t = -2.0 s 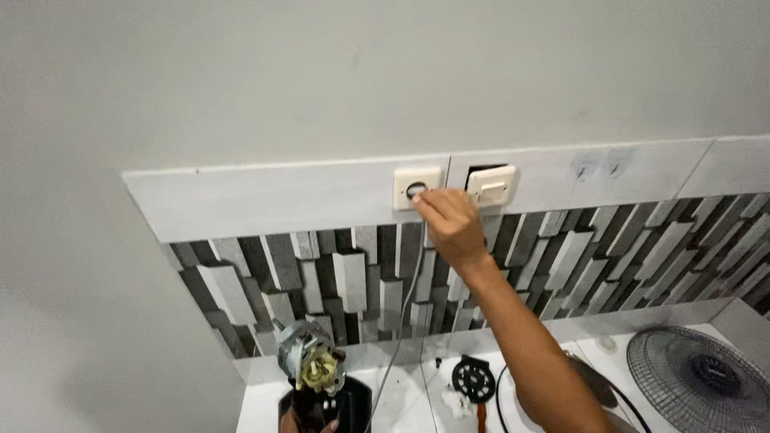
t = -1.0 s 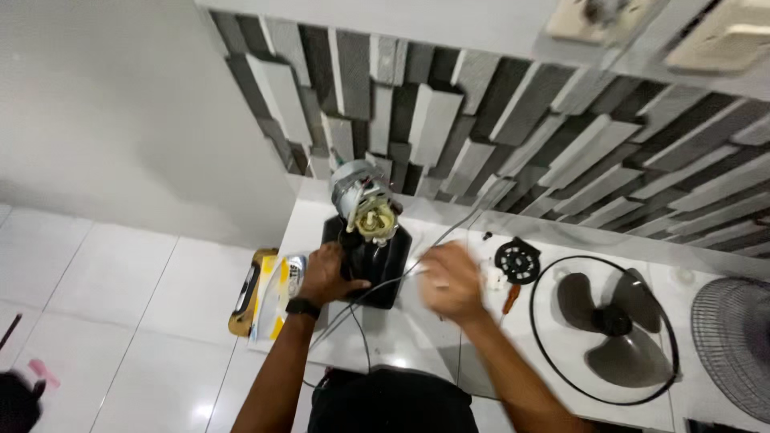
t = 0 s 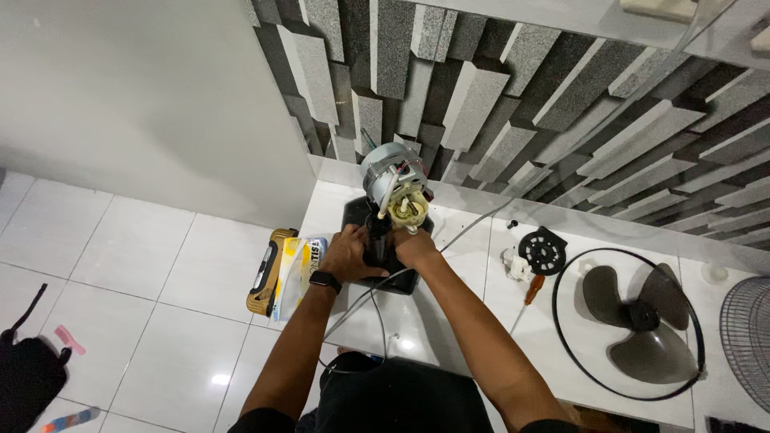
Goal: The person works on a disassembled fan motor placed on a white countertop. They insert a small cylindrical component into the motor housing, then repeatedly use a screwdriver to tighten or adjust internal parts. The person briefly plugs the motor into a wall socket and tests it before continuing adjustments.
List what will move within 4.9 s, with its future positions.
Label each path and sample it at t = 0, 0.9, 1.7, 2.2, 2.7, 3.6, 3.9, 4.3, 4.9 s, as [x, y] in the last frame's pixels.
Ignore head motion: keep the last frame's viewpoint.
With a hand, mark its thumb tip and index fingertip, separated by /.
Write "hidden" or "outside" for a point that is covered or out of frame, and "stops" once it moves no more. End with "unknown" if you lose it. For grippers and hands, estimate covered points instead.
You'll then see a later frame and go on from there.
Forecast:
fan motor on black base: [397, 189] [396, 190] [392, 195] [387, 197] [381, 197] [372, 192] stops
right hand: [400, 244]/[391, 241] [401, 247]/[389, 242] [400, 248]/[388, 230] [399, 250]/[384, 230] [398, 252]/[384, 225] [386, 251]/[381, 225] [385, 252]/[384, 228] [386, 251]/[383, 226] [395, 256]/[388, 231]

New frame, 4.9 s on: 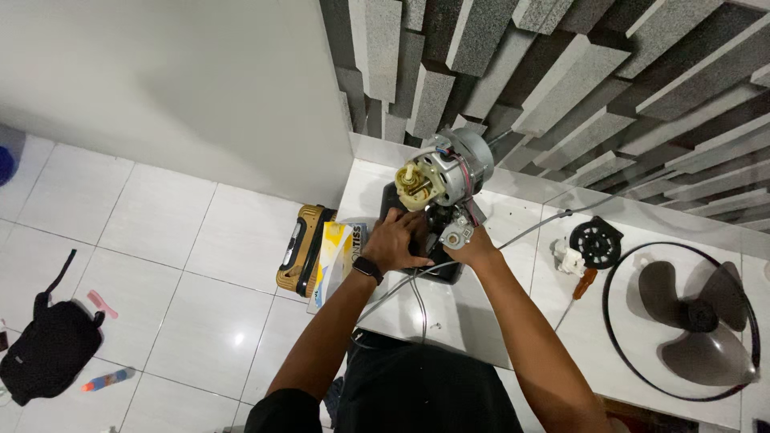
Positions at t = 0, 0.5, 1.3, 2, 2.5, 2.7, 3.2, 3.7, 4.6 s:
fan motor on black base: [445, 172] [447, 171] [451, 175] [455, 186] [463, 180] [498, 166] stops
power plug with gray cord: hidden hidden hidden hidden hidden hidden outside outside [604, 139]
left hand: [429, 266]/[421, 217] [429, 267]/[422, 217] [430, 266]/[424, 220] [429, 266]/[420, 222] [428, 260]/[421, 211] [424, 268]/[416, 246] [629, 239]/[651, 181] outside [605, 89]/outside
right hand: [442, 238]/[436, 211] [445, 239]/[439, 219] [446, 242]/[439, 222] [447, 242]/[434, 223] [460, 247]/[457, 243] [504, 256]/[500, 239] outside outside [590, 160]/[601, 171]

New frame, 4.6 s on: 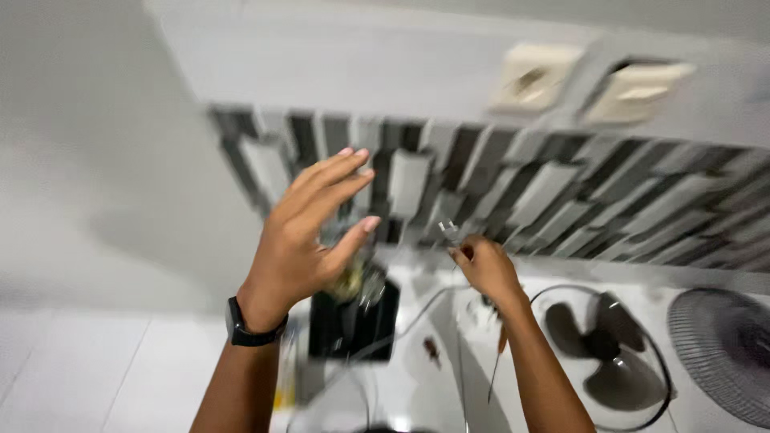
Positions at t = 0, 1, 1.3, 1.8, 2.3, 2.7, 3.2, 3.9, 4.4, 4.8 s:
left hand: [370, 221]/[366, 175] [340, 325]/[327, 309] [335, 320]/[328, 310] [334, 320]/[328, 307] [346, 319]/[336, 305] [340, 316]/[334, 308] [342, 318]/[336, 306] [342, 319]/[337, 308] [340, 317]/[336, 311] [342, 314]/[333, 317]
right hand: [450, 250]/[463, 257] [347, 306]/[337, 286] [352, 311]/[340, 295] [351, 309]/[342, 298] [355, 308]/[346, 299] [353, 301]/[345, 296] [353, 302]/[345, 296] [354, 305]/[345, 296] [352, 309]/[341, 296] [355, 300]/[354, 297]

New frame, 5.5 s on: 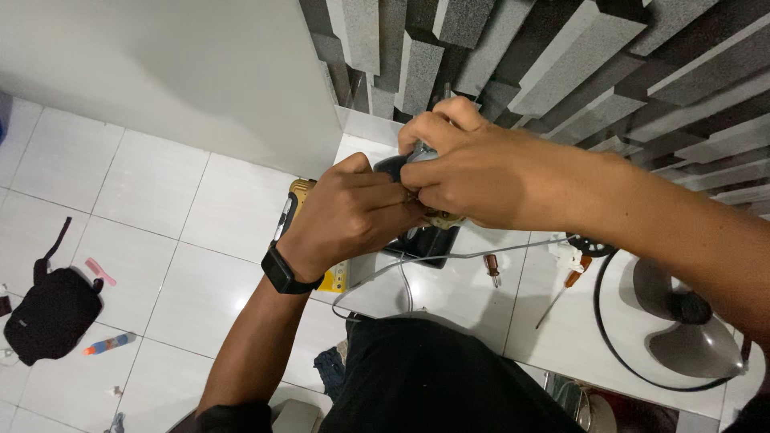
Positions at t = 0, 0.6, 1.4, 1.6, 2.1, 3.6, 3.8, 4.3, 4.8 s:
fan motor on black base: [433, 174] [432, 175] [432, 175] [431, 176] [434, 179] [434, 179] [434, 179] [473, 156] [477, 157]
small black cylindrical part: hidden hidden hidden hidden hidden [678, 226] [661, 235] [484, 190] [475, 189]
left hand: [424, 216]/[417, 217] [422, 220]/[414, 220] [429, 219]/[413, 223] [427, 221]/[421, 222] [458, 271]/[454, 259] [611, 335]/[617, 321] [534, 274]/[522, 255] [481, 235]/[466, 202] [475, 231]/[460, 201]
right hand: [436, 211]/[437, 206] [441, 210]/[438, 204] [447, 213]/[439, 206] [448, 210]/[440, 208] [531, 240]/[528, 203] [671, 236]/[692, 217] [665, 243]/[687, 229] [499, 197]/[498, 182] [489, 198]/[488, 184]

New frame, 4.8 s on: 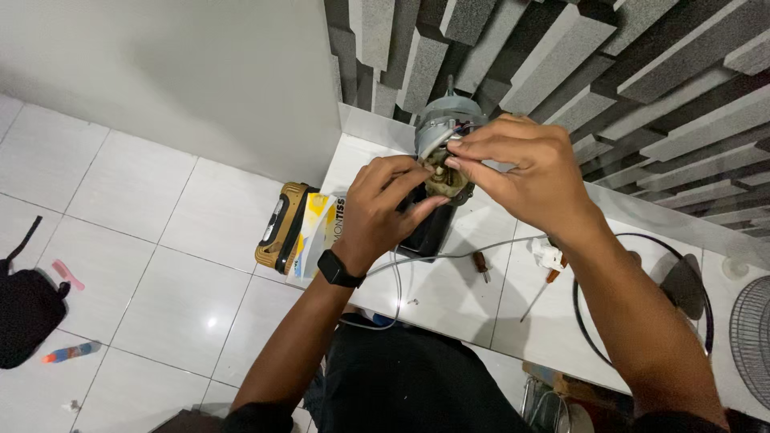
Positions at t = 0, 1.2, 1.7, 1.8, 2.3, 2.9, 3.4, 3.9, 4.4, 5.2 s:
fan motor on black base: [449, 150] [452, 154] [446, 155] [446, 156] [443, 154] [421, 155] [403, 153] [438, 159] [443, 159] [445, 158]
stubby brown screwdriver: [480, 263] [480, 263] [480, 263] [480, 263] [480, 263] [480, 263] [507, 245] [489, 126] [462, 137] [464, 128]
small black cylindrical part: [440, 154] [444, 162] [450, 163] [452, 164] [451, 167] [457, 165] [452, 162] stops
left hand: [443, 204]/[428, 171] [448, 213]/[434, 181] [449, 175]/[448, 151] [448, 175]/[449, 154] [447, 185]/[444, 152] [458, 180]/[460, 147] [451, 178]/[448, 156] stops
right hand: [454, 163]/[452, 148] [453, 175]/[461, 160] [463, 173]/[456, 158] [462, 175]/[458, 160] [462, 181]/[462, 164] [528, 249]/[523, 239] [508, 247]/[521, 244] [499, 141]/[508, 86] [475, 151]/[463, 109] [454, 149]/[472, 114]

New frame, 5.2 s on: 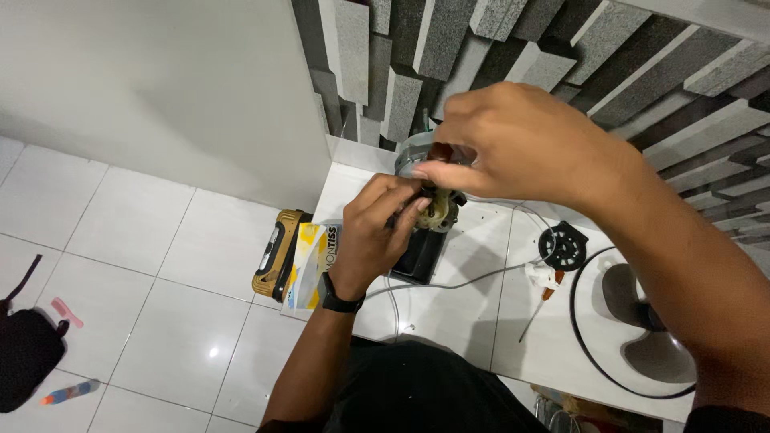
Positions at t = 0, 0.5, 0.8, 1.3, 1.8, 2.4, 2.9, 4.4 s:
stubby brown screwdriver: [438, 158] [440, 164] [437, 164] [442, 165] [449, 162] [443, 169] [453, 162] [448, 167]
right hand: [426, 178]/[441, 146] [427, 187]/[448, 155] [429, 187]/[432, 156] [437, 188]/[447, 163] [440, 191]/[469, 163] [427, 187]/[437, 159] [433, 192]/[458, 162] [426, 200]/[461, 169]

